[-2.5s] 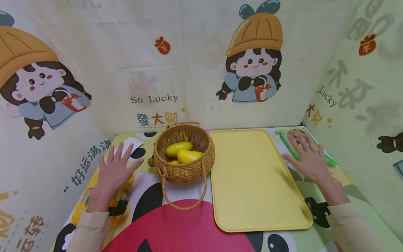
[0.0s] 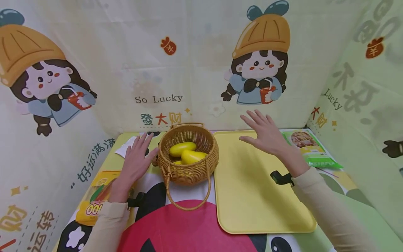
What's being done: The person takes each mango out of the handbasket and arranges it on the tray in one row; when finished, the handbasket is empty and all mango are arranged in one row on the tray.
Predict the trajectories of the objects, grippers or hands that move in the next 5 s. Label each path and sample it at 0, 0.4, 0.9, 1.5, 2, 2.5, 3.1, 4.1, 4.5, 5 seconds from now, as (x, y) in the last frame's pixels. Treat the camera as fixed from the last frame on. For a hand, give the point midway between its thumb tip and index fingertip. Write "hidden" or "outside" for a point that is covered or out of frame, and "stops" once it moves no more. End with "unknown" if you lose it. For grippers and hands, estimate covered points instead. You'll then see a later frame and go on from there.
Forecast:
yellow mango: (193, 157) (193, 157) (193, 157) (193, 157) (193, 157) (192, 157) (191, 153) (203, 133) (215, 127) (223, 132)
left hand: (153, 142) (163, 139) (167, 137) (166, 138) (166, 139) (166, 139) stops

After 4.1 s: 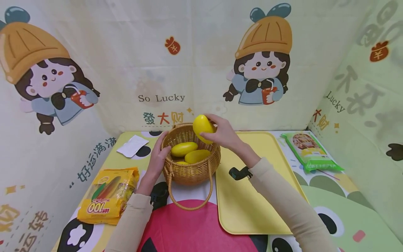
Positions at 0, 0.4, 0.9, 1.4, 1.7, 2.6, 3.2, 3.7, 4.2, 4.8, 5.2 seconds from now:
yellow mango: (203, 128) (216, 123) (224, 129) (226, 138) (227, 139) stops
right hand: (200, 125) (213, 118) (222, 124) (225, 133) (228, 135) (229, 138) (233, 137) (232, 127) (216, 123) (192, 140) (188, 147)

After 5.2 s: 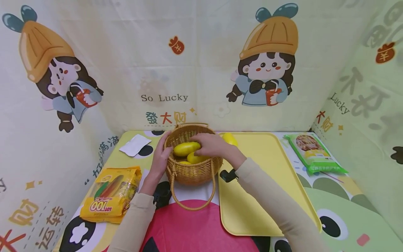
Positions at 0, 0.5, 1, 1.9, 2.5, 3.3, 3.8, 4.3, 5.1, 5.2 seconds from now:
yellow mango: (198, 157) (195, 157) (194, 158) (191, 157) (188, 147) (196, 132) (215, 117) (233, 121) (244, 130) (244, 132)
right hand: (191, 147) (195, 155) (194, 158) (190, 158) (186, 146) (194, 131) (212, 116) (231, 120) (244, 131) (245, 133)

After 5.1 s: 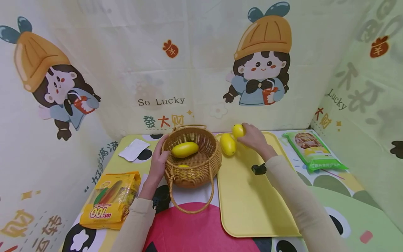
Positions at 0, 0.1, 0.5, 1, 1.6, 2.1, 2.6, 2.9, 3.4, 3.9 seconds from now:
yellow mango: (239, 131) (239, 133) (239, 138) (241, 141) (241, 145) stops
right hand: (241, 131) (242, 133) (243, 136) (242, 136) (231, 126) (214, 123) (194, 138) (188, 152) (181, 161) (181, 165)

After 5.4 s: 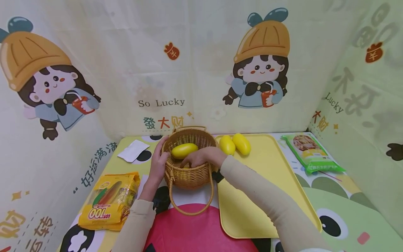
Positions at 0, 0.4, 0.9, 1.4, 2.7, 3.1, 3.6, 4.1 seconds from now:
yellow mango: hidden (186, 168) (184, 166) (182, 162) (208, 128) (223, 126) (241, 126) (252, 132)
right hand: (183, 171) (185, 171) (184, 167) (183, 163) (207, 126) (222, 124) (241, 124) (254, 130)

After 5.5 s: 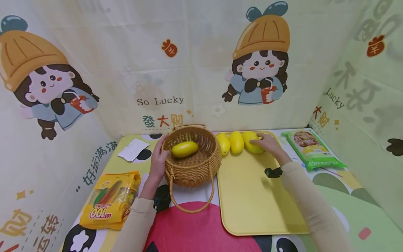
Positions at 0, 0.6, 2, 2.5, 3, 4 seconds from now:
right hand: (255, 138) (256, 131) (220, 122) (198, 135) (188, 144) (187, 154)

